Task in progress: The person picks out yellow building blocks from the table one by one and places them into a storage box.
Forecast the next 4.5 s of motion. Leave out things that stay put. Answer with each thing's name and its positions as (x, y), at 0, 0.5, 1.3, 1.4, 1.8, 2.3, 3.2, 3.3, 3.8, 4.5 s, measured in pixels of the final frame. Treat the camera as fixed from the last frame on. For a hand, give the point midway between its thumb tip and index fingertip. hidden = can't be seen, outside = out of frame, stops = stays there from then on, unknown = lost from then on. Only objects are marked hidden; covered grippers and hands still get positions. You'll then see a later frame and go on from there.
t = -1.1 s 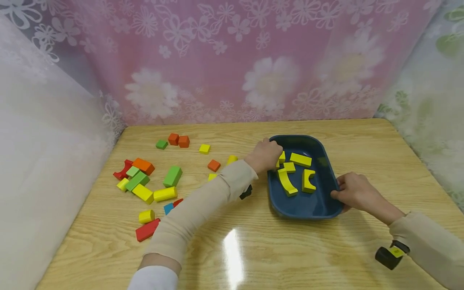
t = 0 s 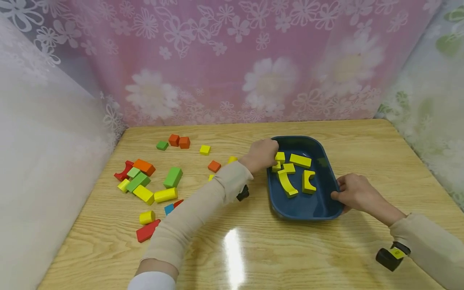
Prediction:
left hand: (280, 161) (262, 143) (215, 142) (214, 143) (213, 143) (217, 144) (285, 140) (289, 142) (310, 163) (309, 179)

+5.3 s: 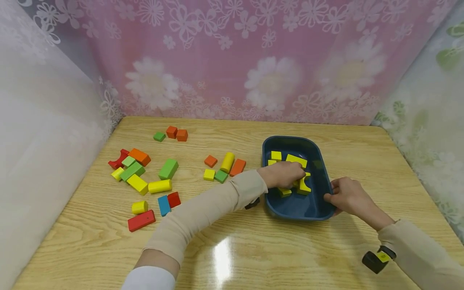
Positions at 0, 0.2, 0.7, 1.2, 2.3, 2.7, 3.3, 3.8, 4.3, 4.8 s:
short yellow cylinder: (117, 174) (117, 174) (117, 174) (117, 174) (119, 173) (119, 175) (117, 174) (120, 161) (173, 146) (256, 152)
left hand: (301, 182) (301, 181) (275, 164) (213, 161) (128, 177) (131, 177) (128, 175) (132, 169) (183, 155) (258, 165)

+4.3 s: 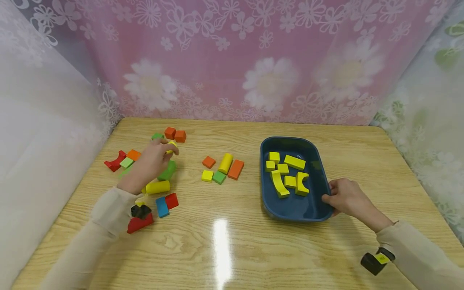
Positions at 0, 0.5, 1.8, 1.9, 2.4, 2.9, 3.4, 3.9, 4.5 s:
short yellow cylinder: (171, 147) (254, 153) hidden hidden hidden hidden (269, 177) stops
left hand: (181, 156) (257, 165) (276, 184) (276, 185) (280, 184) (280, 184) (273, 174) (243, 163) (179, 161)

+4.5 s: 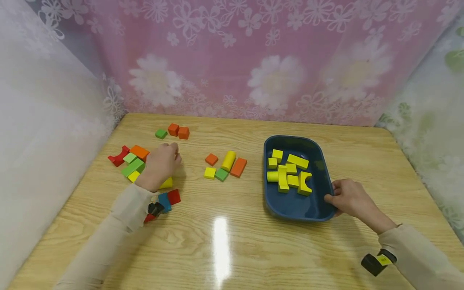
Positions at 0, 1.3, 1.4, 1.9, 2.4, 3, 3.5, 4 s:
yellow rectangular block: (134, 177) (144, 187) (143, 187) (153, 175) (200, 161) (257, 170) (278, 192) hidden
left hand: (182, 158) (150, 179) (150, 179) (158, 166) (207, 152) (268, 160) (292, 178) (297, 203)

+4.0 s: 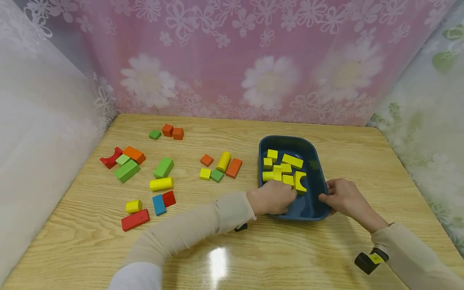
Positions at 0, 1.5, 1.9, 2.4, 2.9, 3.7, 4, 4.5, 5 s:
short yellow cylinder: (133, 206) (133, 206) (133, 206) (133, 206) (133, 209) (133, 213) (138, 213) (146, 205) (153, 197)
left hand: (292, 203) (288, 198) (267, 198) (209, 187) (155, 183) (135, 204) (142, 204) (146, 203) (161, 187)

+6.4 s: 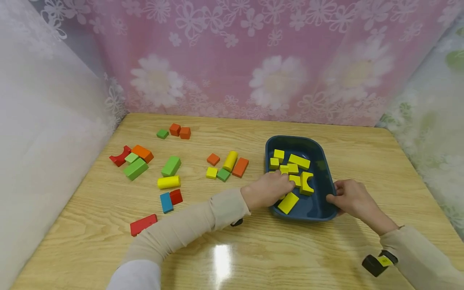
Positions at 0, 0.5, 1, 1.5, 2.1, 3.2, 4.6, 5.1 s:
long yellow cylinder: (169, 183) (169, 183) (169, 183) (169, 183) hidden (170, 183) (236, 145) (288, 151)
left hand: (291, 189) (289, 190) (290, 186) (278, 174) (218, 169) (175, 185) (240, 149) (288, 154)

